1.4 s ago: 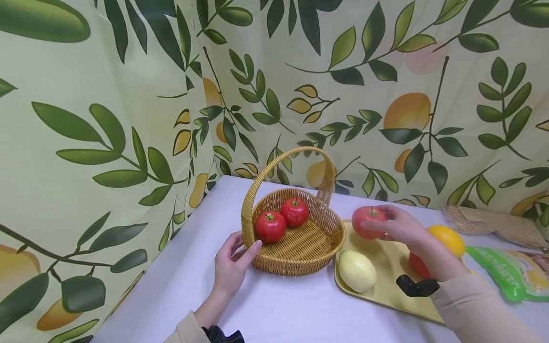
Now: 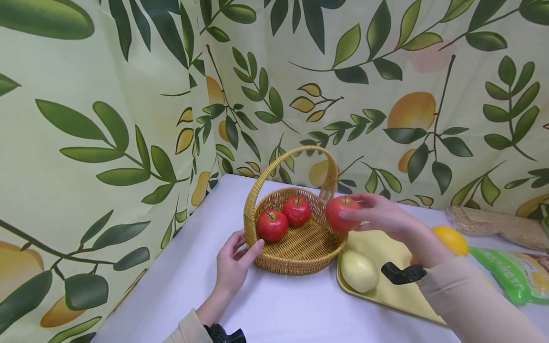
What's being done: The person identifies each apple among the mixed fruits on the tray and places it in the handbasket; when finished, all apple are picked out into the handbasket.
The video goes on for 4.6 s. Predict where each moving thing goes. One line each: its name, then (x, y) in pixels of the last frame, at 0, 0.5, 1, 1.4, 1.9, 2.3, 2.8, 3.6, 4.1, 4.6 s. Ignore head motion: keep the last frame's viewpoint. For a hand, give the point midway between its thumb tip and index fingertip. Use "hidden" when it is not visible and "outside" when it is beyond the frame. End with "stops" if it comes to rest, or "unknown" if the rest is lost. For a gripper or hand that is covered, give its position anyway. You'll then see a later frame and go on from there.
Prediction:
red apple: (343, 214) (333, 218) (324, 225) (319, 232) stops
right hand: (348, 208) (335, 212) (326, 219) (318, 228) (315, 231) (314, 232) (315, 229) (336, 216) (362, 220) (381, 224)

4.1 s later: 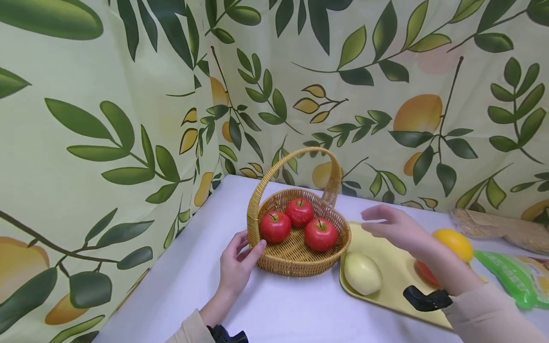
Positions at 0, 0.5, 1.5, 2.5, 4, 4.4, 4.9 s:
red apple with yellow top: (428, 272) (428, 272) (428, 272) (442, 266) (411, 257) (417, 261) (418, 259)
right hand: (366, 222) (385, 226) (429, 236) (449, 259) (413, 251) stops

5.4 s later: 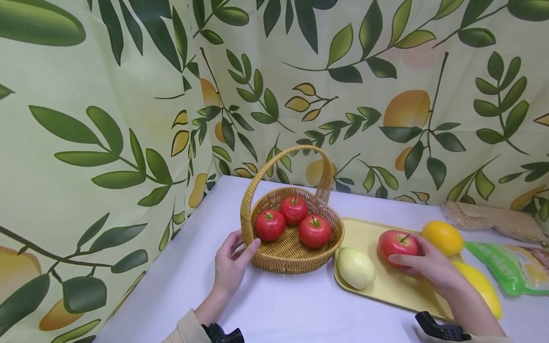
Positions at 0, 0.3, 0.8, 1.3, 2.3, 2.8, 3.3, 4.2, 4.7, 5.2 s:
red apple with yellow top: (399, 249) (400, 245) (397, 243) (395, 239) (367, 242) (350, 235) (336, 226) (316, 219) (302, 227) (297, 235)
right hand: (403, 246) (404, 242) (403, 240) (400, 236) (371, 236) (351, 230) (337, 221) (317, 211) (303, 221) (298, 228)

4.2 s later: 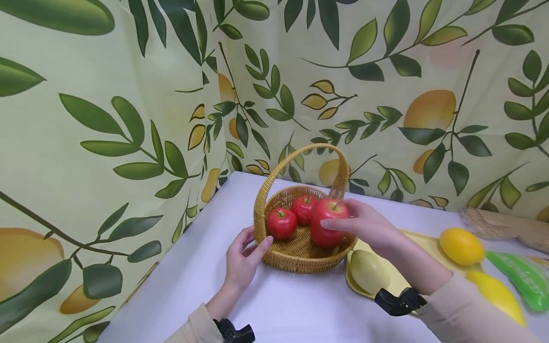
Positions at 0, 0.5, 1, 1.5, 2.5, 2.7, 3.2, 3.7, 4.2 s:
red apple with yellow top: (330, 220) (316, 227) (310, 235) (308, 237) (299, 239) stops
right hand: (331, 212) (317, 222) (311, 227) (307, 232) (298, 237) (298, 239) (297, 243) (300, 246) (299, 241)

